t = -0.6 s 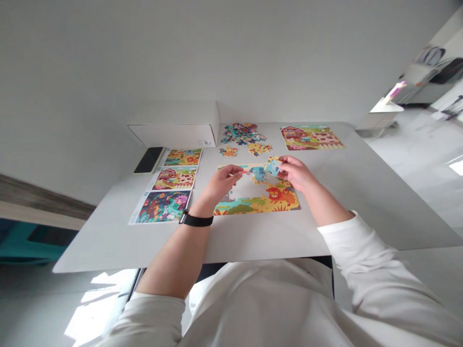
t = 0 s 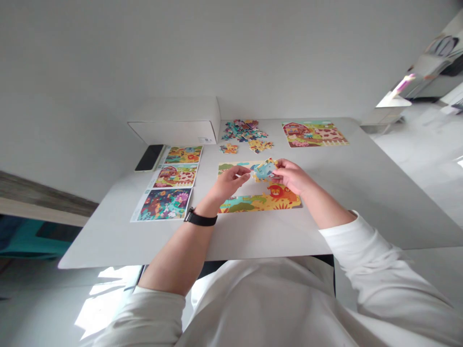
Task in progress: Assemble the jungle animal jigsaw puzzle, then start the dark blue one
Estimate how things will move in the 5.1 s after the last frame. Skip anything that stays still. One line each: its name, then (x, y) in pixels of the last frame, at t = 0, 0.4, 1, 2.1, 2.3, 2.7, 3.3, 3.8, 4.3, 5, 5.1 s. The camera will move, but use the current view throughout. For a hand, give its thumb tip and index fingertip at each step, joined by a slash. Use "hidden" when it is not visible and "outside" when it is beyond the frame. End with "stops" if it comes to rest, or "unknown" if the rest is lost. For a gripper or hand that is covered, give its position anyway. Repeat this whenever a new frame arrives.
light blue elephant puzzle piece: (265, 171) (260, 183) (248, 173) (259, 174) (258, 174) (260, 174) (270, 174) (271, 173) (260, 175) stops
left hand: (252, 175)/(250, 174) (257, 180)/(253, 181) (245, 175)/(240, 178) (252, 177)/(247, 180) (255, 176)/(248, 181) (252, 175)/(247, 178) (247, 174)/(244, 173) (246, 174)/(244, 173) (258, 183)/(250, 178) (256, 182)/(249, 172) (251, 179)/(244, 170)
right hand: (271, 172)/(276, 167) (264, 182)/(262, 171) (287, 153)/(288, 152) (268, 184)/(266, 171) (266, 185)/(262, 176) (269, 182)/(264, 174) (278, 179)/(274, 174) (279, 176)/(274, 171) (267, 184)/(261, 169) (263, 185)/(259, 167) (263, 186)/(259, 168)

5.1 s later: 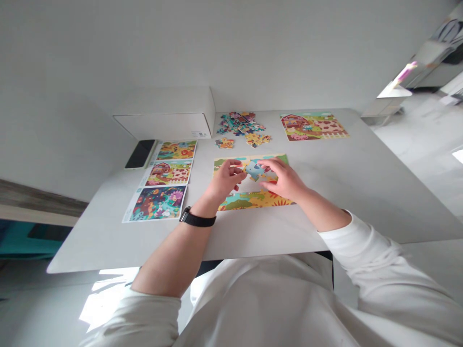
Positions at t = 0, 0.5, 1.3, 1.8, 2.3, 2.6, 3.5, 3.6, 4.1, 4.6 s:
light blue elephant puzzle piece: (254, 171) (238, 172) (253, 182) (259, 182) (256, 171) (255, 170) (279, 157) (277, 158) (274, 163) (271, 168)
left hand: (249, 175)/(241, 166) (232, 175)/(225, 164) (247, 184)/(242, 173) (256, 188)/(253, 183) (255, 181)/(247, 180) (257, 180)/(249, 178) (247, 167)/(241, 170) stops
right hand: (261, 182)/(257, 163) (272, 170)/(267, 158) (259, 182)/(259, 175) (262, 179)/(260, 170) (265, 168)/(266, 166) (261, 180)/(263, 166) (284, 166)/(282, 155) (284, 167)/(282, 156) (281, 172)/(278, 166) (278, 174)/(272, 169)

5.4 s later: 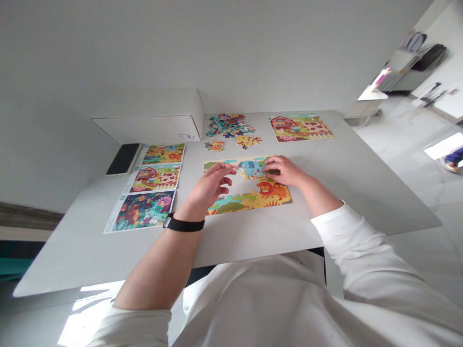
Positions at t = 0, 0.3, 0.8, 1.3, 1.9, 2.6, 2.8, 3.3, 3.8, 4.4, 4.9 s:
left hand: (235, 169)/(230, 170) (235, 169)/(230, 170) (237, 170)/(232, 171) (237, 170)/(233, 172) (236, 169)/(232, 171) (219, 160)/(216, 161) (201, 152)/(197, 154) (194, 155)/(189, 152) (196, 157)/(191, 152) (189, 155)/(184, 151) (184, 153)/(179, 149)
right hand: (267, 176)/(261, 173) (267, 175)/(261, 173) (268, 175)/(260, 173) (269, 175)/(260, 175) (269, 174)/(261, 176) (269, 173)/(263, 176) (270, 172)/(264, 176) (270, 171)/(265, 174) (270, 171)/(265, 174) (261, 144)/(257, 142) (227, 151)/(226, 144)

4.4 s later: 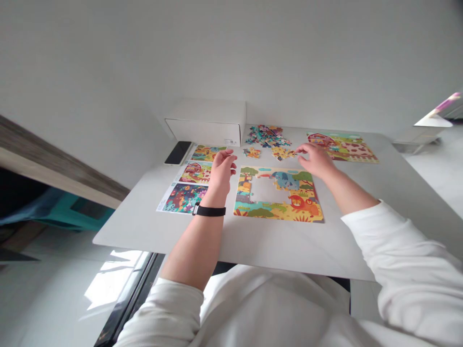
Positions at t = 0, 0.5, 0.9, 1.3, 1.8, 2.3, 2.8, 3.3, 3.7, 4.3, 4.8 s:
orange and yellow puzzle piece: (254, 153) (254, 153) (253, 153) (259, 154) (283, 175) (282, 181) (280, 182) (278, 180) (279, 181) (283, 180) (280, 178)
left hand: (235, 158)/(231, 154) (232, 156)/(228, 152) (231, 155)/(228, 152) (234, 157)/(231, 153) (253, 166)/(249, 166) (266, 178)/(261, 182) (271, 183)/(266, 187) (269, 181)/(264, 184) (269, 183)/(266, 186) (241, 158)/(239, 160) (243, 161)/(242, 161)
right hand: (298, 157)/(294, 155) (263, 159)/(262, 152) (255, 160)/(257, 154) (267, 159)/(265, 152) (289, 180)/(287, 167) (288, 188)/(287, 172) (286, 190)/(285, 174) (285, 191)/(288, 170) (285, 191)/(286, 178) (289, 188)/(292, 176) (287, 186)/(287, 172)

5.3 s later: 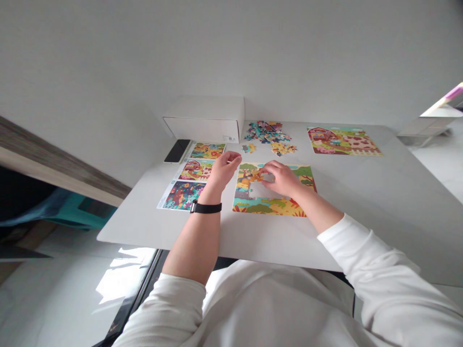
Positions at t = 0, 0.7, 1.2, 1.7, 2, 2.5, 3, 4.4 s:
left hand: (240, 159)/(240, 159) (245, 172)/(245, 170) (248, 175)/(246, 172) (247, 175)/(246, 172) (246, 176)/(248, 171) (250, 178)/(250, 171) (249, 178)/(250, 173) (241, 169)/(244, 164)
right hand: (263, 181)/(259, 174) (262, 183)/(258, 176) (263, 184)/(259, 177) (262, 183)/(258, 179) (262, 185)/(258, 179) (264, 182)/(260, 179) (268, 178)/(263, 173) (297, 180)/(295, 174)

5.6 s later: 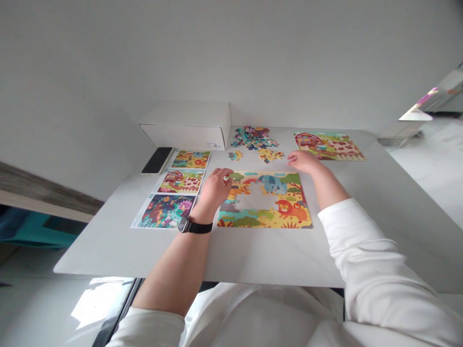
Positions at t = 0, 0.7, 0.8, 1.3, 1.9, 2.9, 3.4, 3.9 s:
yellow puzzle piece with red and brown marks: (277, 155) (277, 156) (278, 156) (286, 158) (289, 168) (266, 190) (240, 177) (247, 181)
left hand: (229, 180)/(233, 174) (230, 179)/(232, 173) (230, 179)/(232, 173) (231, 178)/(232, 171) (233, 176)/(236, 168) (260, 190)/(253, 194) (235, 175)/(231, 179) (240, 180)/(236, 183)
right hand: (288, 164)/(287, 161) (281, 160)/(279, 152) (283, 161)/(281, 152) (289, 159)/(288, 155) (291, 166)/(297, 164) (270, 193)/(272, 187) (275, 184)/(279, 180) (274, 185)/(277, 180)

